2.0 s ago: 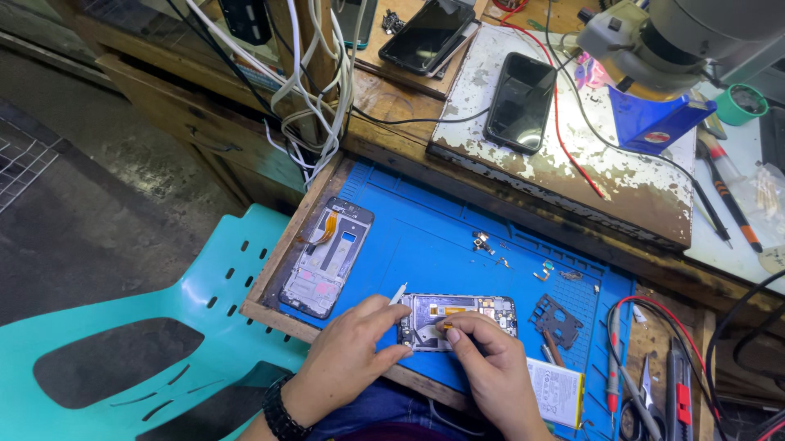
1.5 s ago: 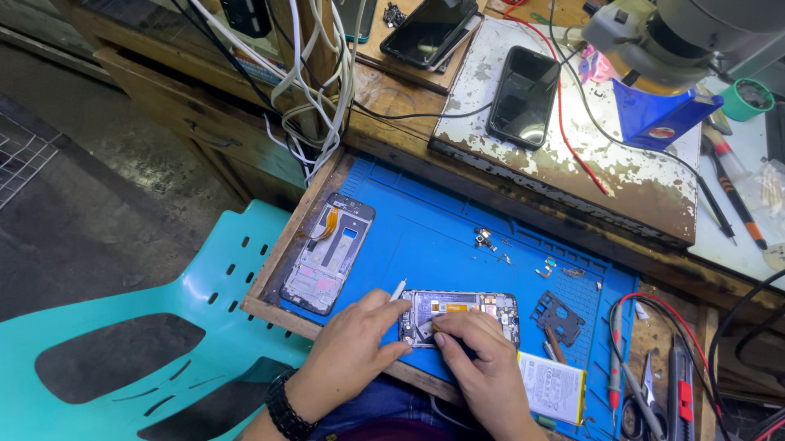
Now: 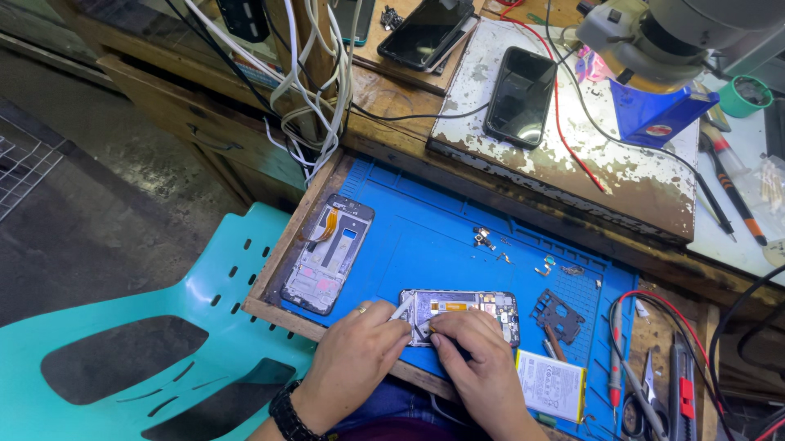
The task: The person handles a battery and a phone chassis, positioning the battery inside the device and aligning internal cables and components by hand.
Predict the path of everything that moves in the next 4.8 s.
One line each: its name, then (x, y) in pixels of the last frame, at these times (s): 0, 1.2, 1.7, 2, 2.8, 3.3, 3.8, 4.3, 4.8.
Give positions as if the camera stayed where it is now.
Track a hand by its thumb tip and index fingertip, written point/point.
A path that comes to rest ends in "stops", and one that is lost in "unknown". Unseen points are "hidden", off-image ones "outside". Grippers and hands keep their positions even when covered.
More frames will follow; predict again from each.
orange flex ribbon cable: (432, 330) hidden (443, 327) (467, 326) (418, 337) hidden hidden hidden (438, 325)
right hand: (436, 338)/(435, 329) (428, 351)/(418, 328) (433, 373)/(415, 332) (434, 377)/(417, 336) (417, 354)/(424, 332) (416, 337)/(420, 325) (419, 342)/(416, 329) (425, 345)/(415, 330) (431, 363)/(415, 330)

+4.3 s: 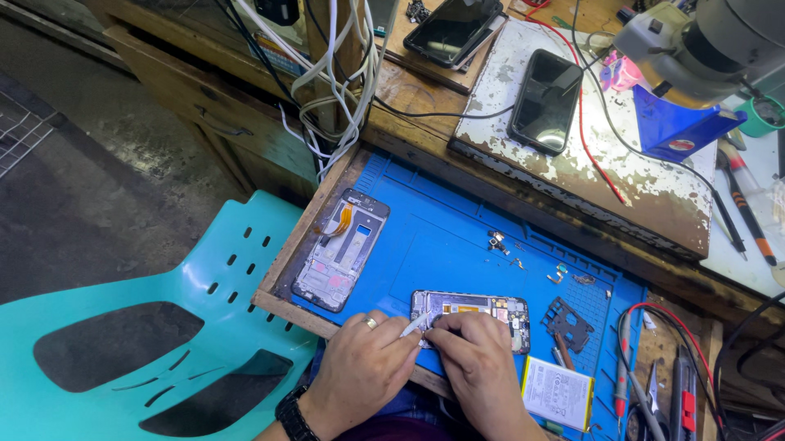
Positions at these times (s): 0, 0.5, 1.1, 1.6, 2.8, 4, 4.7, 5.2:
open phone chassis with circuit board: (470, 320) (470, 320) (470, 320) (470, 320) (470, 320) (478, 323) (483, 311) (476, 324)
white battery with yellow edges: (557, 393) (557, 393) (557, 393) (557, 393) (557, 393) (554, 396) (507, 356) (489, 326)
white charging cable: (416, 325) (415, 325) (414, 325) (414, 325) (411, 324) (435, 310) (501, 320) (471, 294)
orange flex ribbon cable: hidden (454, 330) (446, 338) (441, 336) (440, 333) (472, 332) hidden hidden
left hand: (417, 352)/(417, 338) (418, 353)/(418, 337) (418, 352)/(418, 336) (418, 352)/(416, 338) (415, 354)/(417, 337) (421, 342)/(443, 319) (489, 395)/(517, 327) (472, 361)/(480, 305)
right hand: (439, 350)/(429, 334) (443, 368)/(429, 334) (445, 367)/(429, 333) (444, 368)/(426, 333) (442, 364)/(429, 332) (558, 406)/(576, 371) (507, 341)/(503, 322) (547, 314)/(550, 295)

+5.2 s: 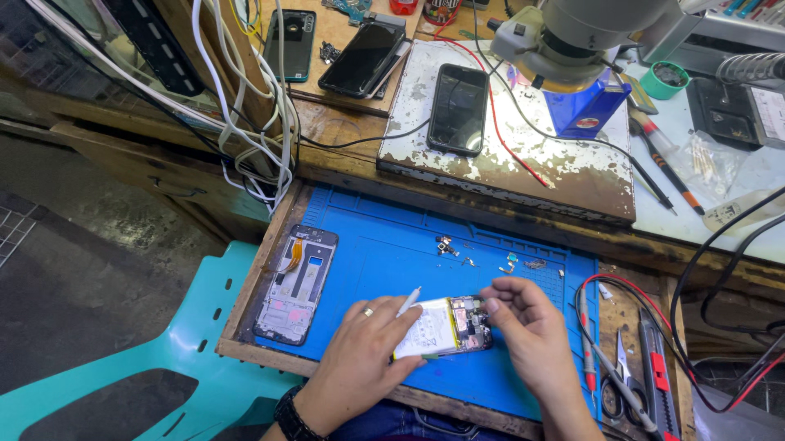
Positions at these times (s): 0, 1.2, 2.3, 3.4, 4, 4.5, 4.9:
left hand: (420, 364)/(418, 309) (423, 361)/(418, 313) (421, 355)/(423, 317) (415, 360)/(441, 328) stops
right hand: (492, 303)/(494, 284) (488, 326)/(489, 313) (462, 363)/(459, 332) (470, 375)/(457, 338) (465, 365)/(457, 335) (471, 374)/(458, 338) (469, 364)/(456, 334)

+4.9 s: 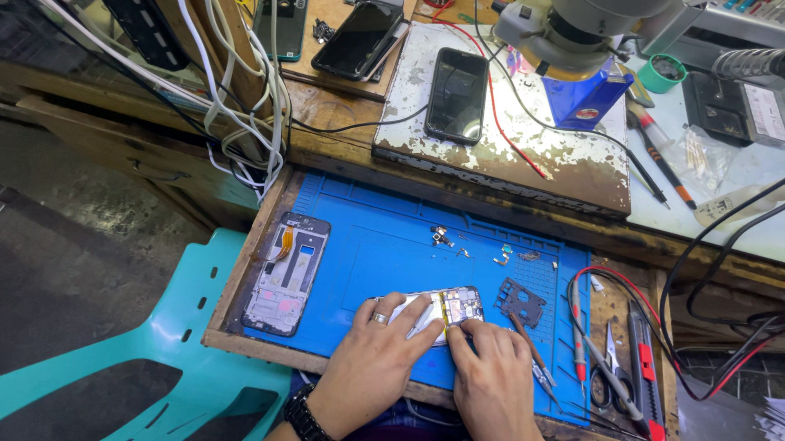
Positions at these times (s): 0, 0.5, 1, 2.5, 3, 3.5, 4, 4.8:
open phone chassis with circuit board: (427, 317) (428, 318) (427, 318) (419, 319) (421, 319) (423, 326) (432, 346) (440, 373)
white battery with yellow edges: (416, 318) (418, 320) (417, 320) (408, 320) (409, 319) (416, 325) (429, 347) (437, 374)
white charging cable: (404, 306) (416, 304) (411, 298) (345, 328) (351, 334) (352, 341) (366, 344) (374, 357)
left hand: (415, 351)/(438, 319) (418, 349)/(426, 308) (420, 352)/(421, 302) (334, 345)/(337, 329) (338, 347)/(341, 329) (339, 348)/(346, 339) (351, 348)/(366, 348) (372, 369)/(380, 359)
right hand: (465, 357)/(453, 327) (465, 360)/(451, 326) (471, 362)/(460, 319) (408, 355)/(405, 323) (409, 357)/(392, 286) (416, 350)/(395, 290) (429, 371)/(400, 313) (444, 398)/(408, 354)

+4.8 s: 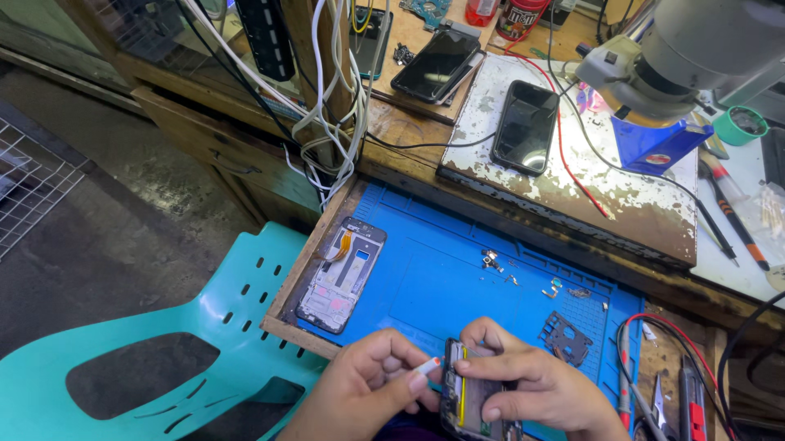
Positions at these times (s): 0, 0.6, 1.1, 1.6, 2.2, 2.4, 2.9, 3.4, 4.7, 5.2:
open phone chassis with circuit board: (488, 396) (486, 398) (481, 401) (488, 391) (485, 365) (483, 360) stops
white battery with yellow edges: (486, 396) (484, 398) (476, 401) (481, 388) (475, 365) (472, 359) stops
white charging cable: (426, 367) (435, 381) (429, 380) (424, 369) (425, 355) (425, 350) stops
left hand: (423, 379)/(430, 371) (414, 405)/(428, 380) (406, 405)/(417, 385) (407, 391)/(421, 368) (409, 371)/(421, 358) (405, 366)/(419, 353) (404, 362)/(419, 348) (408, 359)/(418, 351) (417, 360)/(418, 351) (416, 353)/(409, 350)
right hand: (490, 421)/(458, 371) (491, 424)/(453, 379) (478, 421)/(440, 376) (477, 409)/(441, 368) (479, 383)/(435, 341) (472, 376)/(436, 338) (465, 373)/(434, 351) stops

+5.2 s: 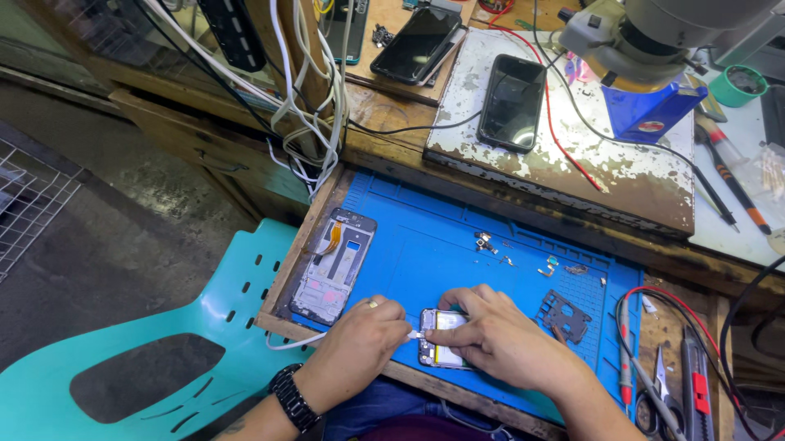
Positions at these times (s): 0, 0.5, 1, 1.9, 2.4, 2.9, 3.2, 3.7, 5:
open phone chassis with circuit board: (475, 341) (474, 341) (476, 342) (476, 341) (476, 340) (479, 341) (480, 343) (478, 345) (490, 339)
white charging cable: (413, 334) (414, 335) (412, 335) (415, 334) (417, 335) (316, 341) (322, 342) (320, 343) (336, 335)
left hand: (408, 340)/(402, 338) (399, 341)/(401, 343) (397, 342)/(400, 337) (401, 341)/(406, 334) (405, 344)/(407, 342) (413, 359)/(426, 333) (422, 378)/(433, 350) (430, 383)/(430, 357) (459, 366)/(473, 341)
right hand: (458, 354)/(425, 344) (460, 350)/(422, 344) (458, 355)/(423, 343) (460, 354)/(426, 344) (457, 353)/(427, 343) (465, 349)/(435, 309) (474, 341)/(451, 300) (470, 334)/(451, 299) (533, 293)/(524, 270)

